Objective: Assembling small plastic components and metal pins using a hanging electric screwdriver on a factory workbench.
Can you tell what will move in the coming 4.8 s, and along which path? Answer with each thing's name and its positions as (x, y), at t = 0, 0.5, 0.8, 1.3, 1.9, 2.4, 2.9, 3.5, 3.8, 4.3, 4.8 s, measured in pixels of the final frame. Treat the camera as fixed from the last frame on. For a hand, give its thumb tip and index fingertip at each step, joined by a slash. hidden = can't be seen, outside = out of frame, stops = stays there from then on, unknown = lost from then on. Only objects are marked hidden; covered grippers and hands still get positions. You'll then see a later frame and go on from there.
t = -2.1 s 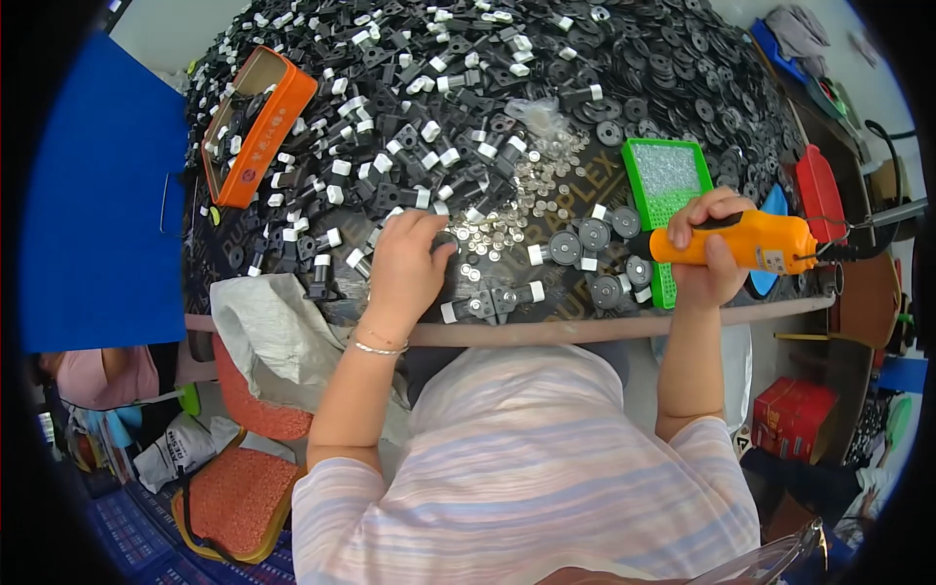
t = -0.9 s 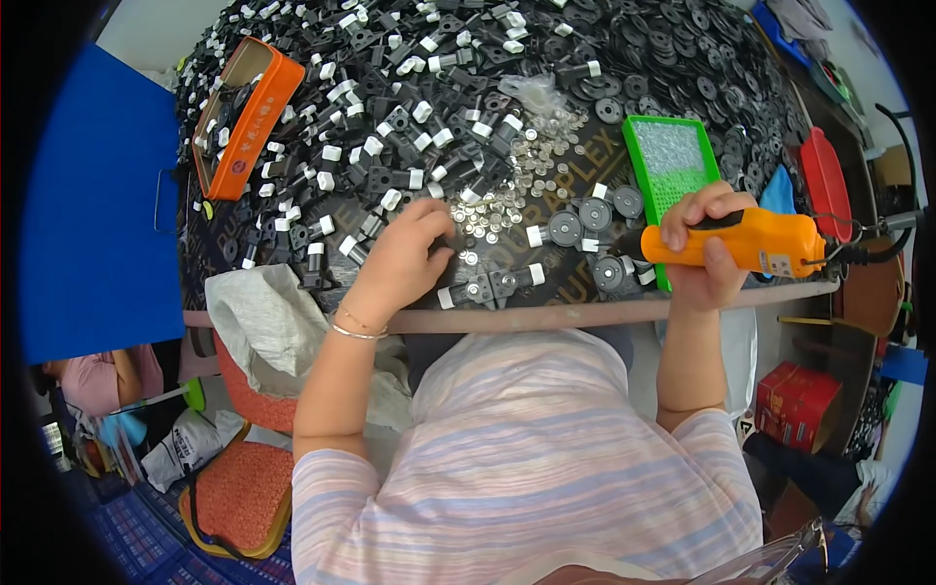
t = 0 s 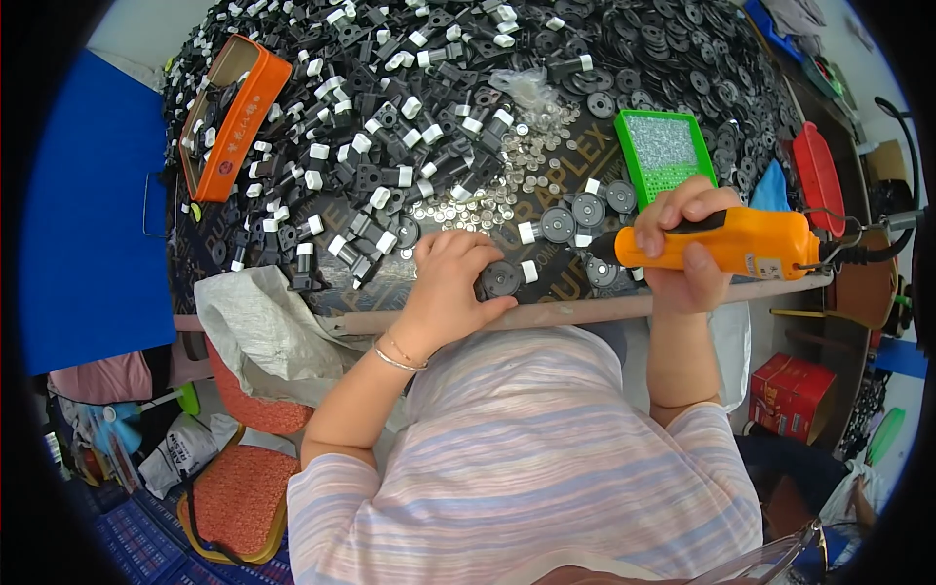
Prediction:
orange electric screwdriver: (720, 243) (691, 254) (685, 258) (672, 254) (667, 251) (666, 253) (639, 249) (614, 248) (663, 261) (742, 204) (776, 212)
black plastic disc: (500, 279) (503, 274) (510, 269) (512, 269) (507, 270) (506, 270) (509, 270) (508, 273) (526, 272) (530, 268) (537, 270)
black bracket with white tip: (524, 273) (527, 265) (530, 260) (531, 258) (526, 258) (525, 258) (529, 258) (540, 261) (544, 262) (553, 265) (560, 268)
left hand: (507, 303)/(500, 260) (513, 303)/(497, 258) (519, 297)/(503, 252) (522, 296)/(505, 252) (517, 295)/(497, 250) (514, 296)/(496, 252) (514, 295)/(501, 254) (513, 295)/(503, 256) (525, 296)/(520, 257) (532, 293)/(527, 249) (534, 297)/(535, 249)
right hand: (694, 256)/(690, 207) (649, 278)/(649, 224) (644, 282)/(641, 226) (626, 277)/(622, 225) (616, 276)/(612, 224) (609, 280)/(607, 228) (564, 272)/(572, 224) (539, 300)/(536, 256) (604, 317)/(595, 274) (688, 252)/(689, 187) (748, 190)/(769, 175)

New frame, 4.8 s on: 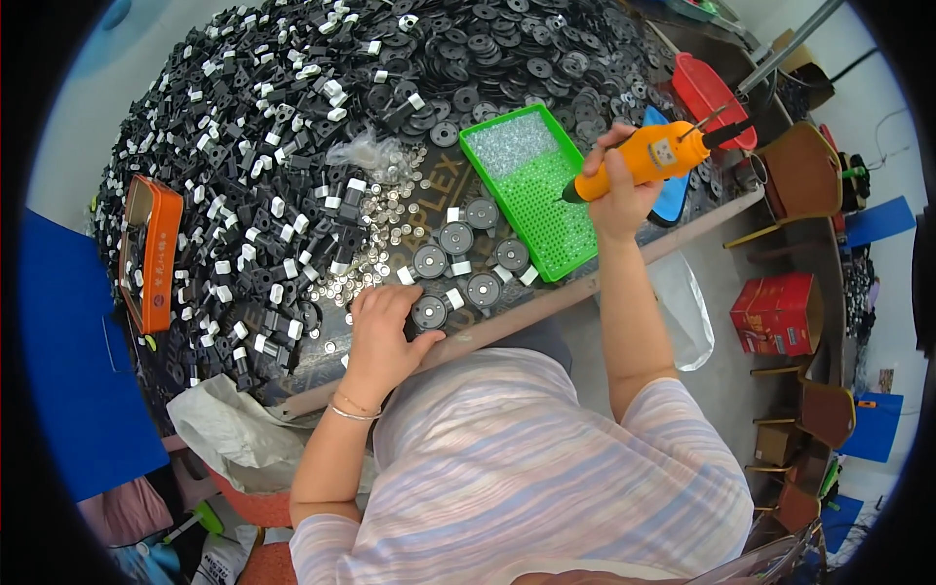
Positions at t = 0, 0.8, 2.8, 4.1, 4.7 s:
orange electric screwdriver: (642, 159) (630, 160) (605, 205) (593, 257) (487, 299)
right hand: (602, 152)/(622, 126) (594, 150)/(600, 137) (568, 229)/(553, 189) (551, 289)/(535, 237) (416, 346)/(410, 314)

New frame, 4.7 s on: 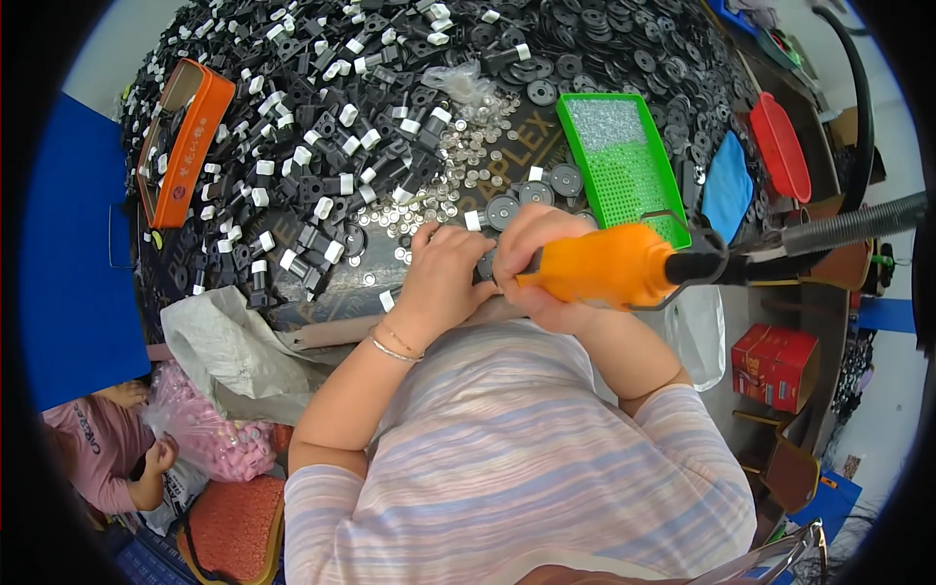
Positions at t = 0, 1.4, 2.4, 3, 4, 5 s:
orange electric screwdriver: (597, 268) (716, 240) (689, 237) (665, 244) (580, 252) (655, 196)
black plastic disc: (488, 265) (491, 251) (504, 247) stops
black plastic disc: (354, 240) (354, 240) (354, 238) (416, 289) (454, 284) (448, 280)
black bracket with white tip: (390, 300) (390, 300) (390, 300) (409, 308) (446, 300) (440, 296)
left hand: (493, 286)/(489, 250) (492, 279)/(486, 228) (364, 249)/(336, 230) (420, 311)/(411, 270) (455, 308)/(454, 261) (450, 305)/(440, 262)
right hand: (504, 299)/(507, 263) (676, 235)/(685, 217) (670, 251)/(660, 205) (631, 268)/(619, 216) (490, 291)/(485, 239) (571, 259)/(557, 196)

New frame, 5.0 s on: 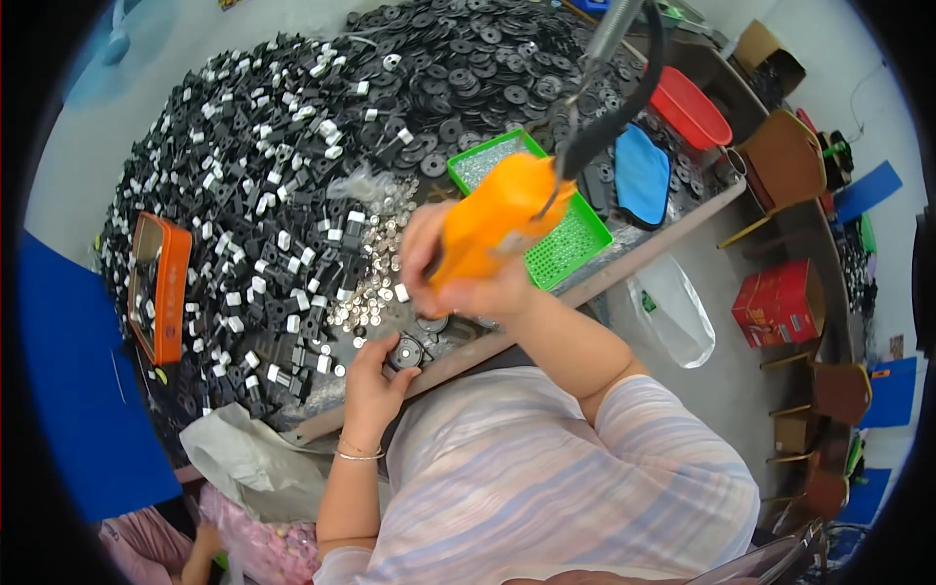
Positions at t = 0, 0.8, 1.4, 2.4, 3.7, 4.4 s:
orange electric screwdriver: (494, 224) (618, 194) (634, 206) (581, 253) (629, 208) (631, 214)
black plastic disc: (405, 352) (412, 338) stops
left hand: (416, 373)/(396, 340) (426, 356)/(395, 325) (422, 353)/(399, 323) (440, 352)/(410, 323) stops
right hand: (437, 303)/(418, 259) (578, 201)/(590, 178) (597, 213)/(600, 189) (550, 287)/(525, 254) (590, 217)/(597, 193) (593, 221)/(601, 201)

